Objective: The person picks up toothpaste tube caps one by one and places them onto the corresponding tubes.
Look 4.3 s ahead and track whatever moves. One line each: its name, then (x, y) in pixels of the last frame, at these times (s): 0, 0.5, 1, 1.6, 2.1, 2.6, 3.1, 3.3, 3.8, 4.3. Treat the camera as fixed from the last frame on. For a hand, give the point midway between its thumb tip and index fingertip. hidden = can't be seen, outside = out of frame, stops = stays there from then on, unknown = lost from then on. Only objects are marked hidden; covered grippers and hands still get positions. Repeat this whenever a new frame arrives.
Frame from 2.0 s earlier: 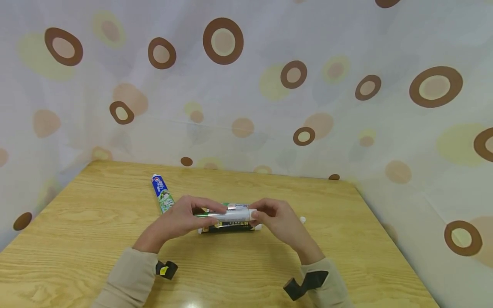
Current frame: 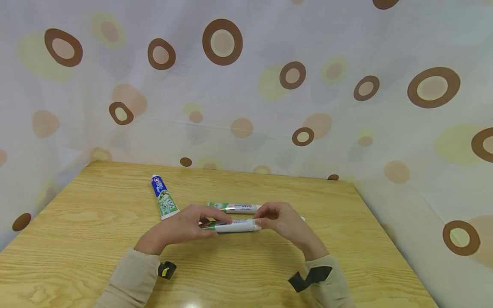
green and white toothpaste tube: (229, 226) (230, 232) (231, 241) (230, 246) stops
blue and green toothpaste tube: (164, 197) (164, 197) (164, 197) (164, 197) (164, 197) (164, 197) (164, 197) (164, 197) (157, 192) (156, 191)
larger white cap: (257, 225) (260, 229) (260, 239) (259, 244) stops
left hand: (231, 225) (231, 232) (231, 241) (230, 244) (231, 237) (207, 202) (188, 190) (189, 192) (186, 203) (178, 209)
right hand: (260, 217) (263, 222) (262, 232) (262, 236) (262, 233) (279, 212) (298, 203) (299, 207) (296, 215) (298, 216)

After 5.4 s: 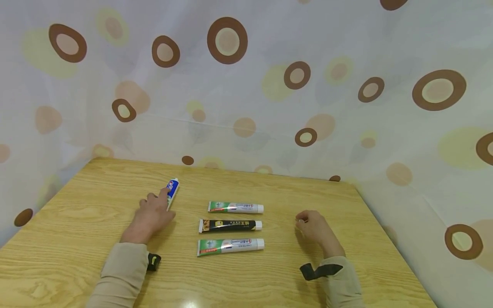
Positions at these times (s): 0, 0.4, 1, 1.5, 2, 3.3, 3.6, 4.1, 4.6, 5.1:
blue and green toothpaste tube: (169, 196) (171, 198) (176, 193) (180, 187) (183, 184) (202, 195) (210, 200) (224, 209) (224, 213) (225, 216)
small white cap: (298, 222) (299, 221) (301, 223) (301, 223) (299, 223) (276, 204) (268, 204) (257, 207) (252, 209) (252, 215)
left hand: (178, 199) (180, 196) (181, 190) (187, 184) (188, 182) (203, 192) (209, 197) (219, 205) (221, 208) (222, 210)
right hand: (300, 218) (301, 218) (303, 220) (304, 220) (302, 218) (280, 200) (273, 200) (262, 203) (259, 206) (258, 209)

